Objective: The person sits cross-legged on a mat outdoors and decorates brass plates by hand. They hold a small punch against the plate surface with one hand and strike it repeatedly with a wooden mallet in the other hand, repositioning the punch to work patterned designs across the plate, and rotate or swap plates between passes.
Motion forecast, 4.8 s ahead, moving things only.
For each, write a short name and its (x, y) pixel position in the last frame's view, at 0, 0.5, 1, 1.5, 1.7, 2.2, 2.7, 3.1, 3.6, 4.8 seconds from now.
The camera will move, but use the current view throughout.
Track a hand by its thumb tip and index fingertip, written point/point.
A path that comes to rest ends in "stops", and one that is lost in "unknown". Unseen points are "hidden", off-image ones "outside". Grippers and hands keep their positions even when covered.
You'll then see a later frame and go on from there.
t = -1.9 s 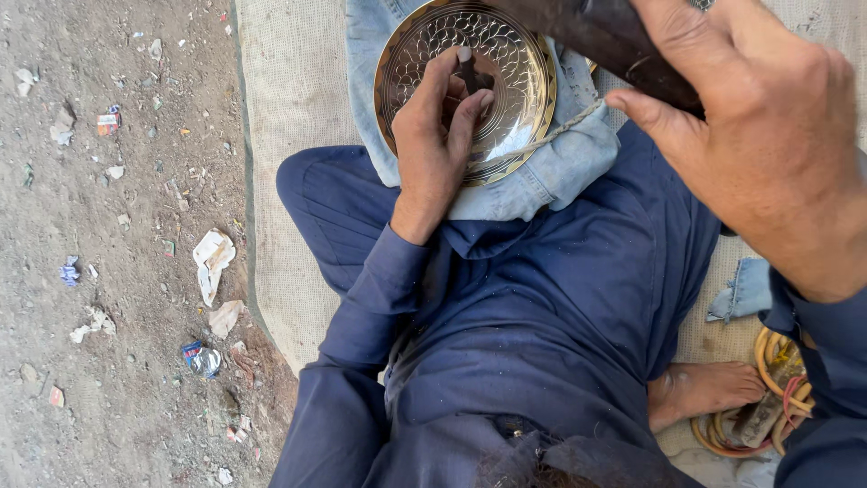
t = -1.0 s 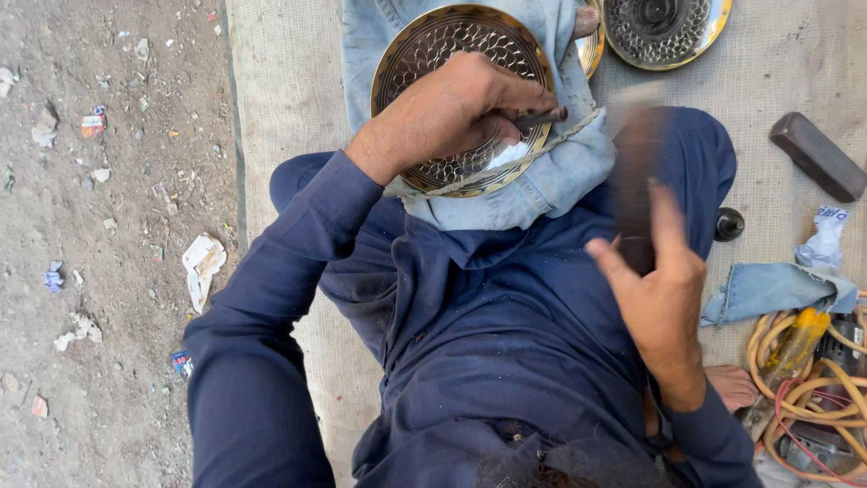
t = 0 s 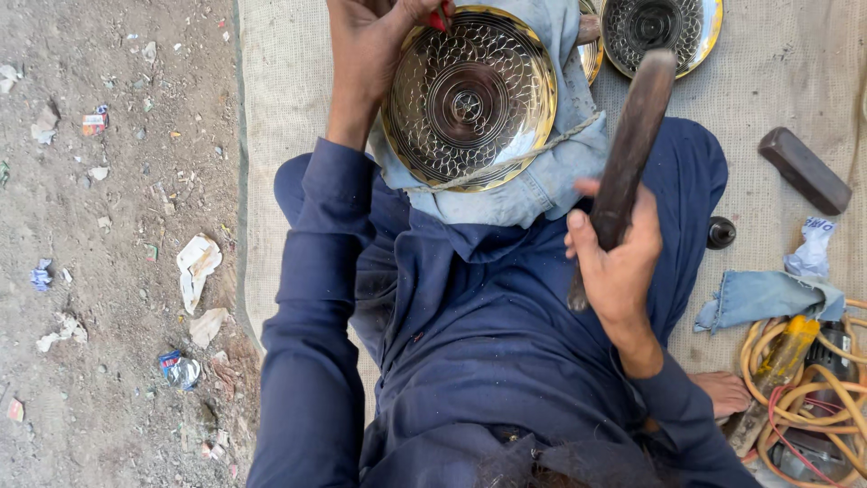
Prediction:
dark wooden mallet stick: (622, 179) (562, 97) (571, 149) (624, 108) (626, 116) (575, 87) (605, 84) (667, 133) (651, 168) (612, 61)
small metal punch: (466, 118) (394, 84) (386, 35) (430, 98) (446, 95) (436, 100) (453, 85) (516, 93) (531, 112) (435, 96)
right hand: (574, 214)/(603, 180) (525, 122)/(557, 70) (537, 181)/(563, 142) (578, 156)/(615, 104) (592, 152)/(638, 86) (560, 122)/(548, 31) (580, 119)/(555, 34) (618, 175)/(662, 102) (606, 200)/(657, 146) (572, 100)/(543, 12)

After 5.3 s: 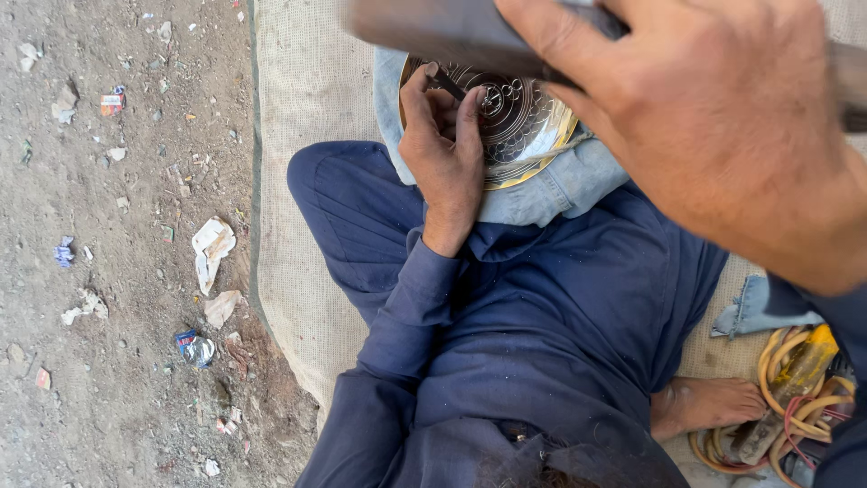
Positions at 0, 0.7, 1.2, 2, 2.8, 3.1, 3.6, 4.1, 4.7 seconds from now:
dark wooden mallet stick: (616, 47) (671, 122) (672, 186) (655, 140) (651, 57) (587, 44) (651, 61) (646, 73) (650, 88)
small metal punch: (448, 84) (517, 75) (552, 111) (532, 78) (453, 85) (441, 76) (446, 93) (452, 98) (486, 79)
left hand: (477, 93)/(434, 65) (524, 103)/(531, 40) (536, 129)/(576, 85) (525, 103)/(547, 50) (467, 88)/(434, 61) (468, 90)/(428, 62) (473, 101)/(433, 76) (471, 99)/(431, 74) (506, 100)/(483, 53)
right hand: (574, 88)/outside (654, 169)/(677, 87) (624, 209)/(687, 161) (621, 163)/(669, 97) (572, 90)/(550, 23) (552, 89)/(518, 13) (596, 100)/(572, 11) (571, 98)/(530, 26) (629, 131)/(635, 36)

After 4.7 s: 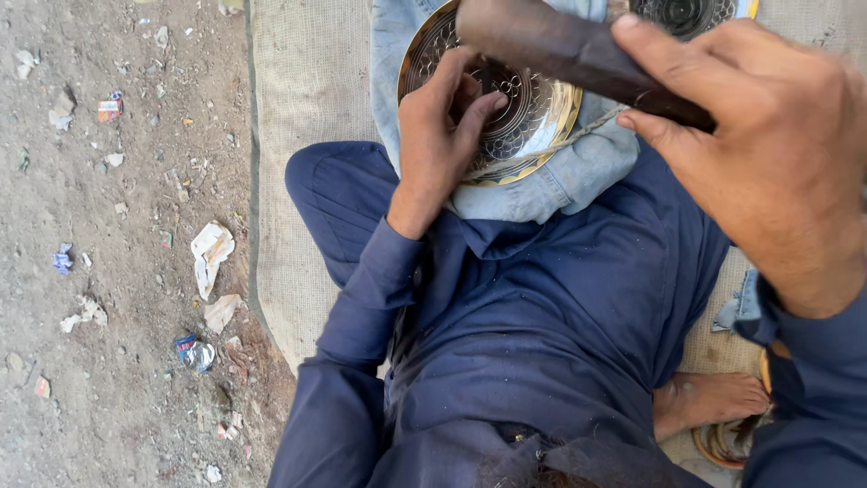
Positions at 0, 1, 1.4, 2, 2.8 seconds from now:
dark wooden mallet stick: (650, 81) (616, 220) (620, 192) (659, 124) (647, 64)
small metal punch: (485, 77) (547, 112) (545, 103) (513, 72) (440, 86)
left hand: (504, 98)/(482, 51) (527, 133)/(562, 96) (525, 126)/(564, 82) (509, 104)/(518, 48) (460, 98)/(422, 75)
right hand: (630, 125)/(635, 29) (584, 239)/(634, 183) (599, 216)/(668, 158) (631, 136)/(679, 49) (585, 71)/(531, 0)

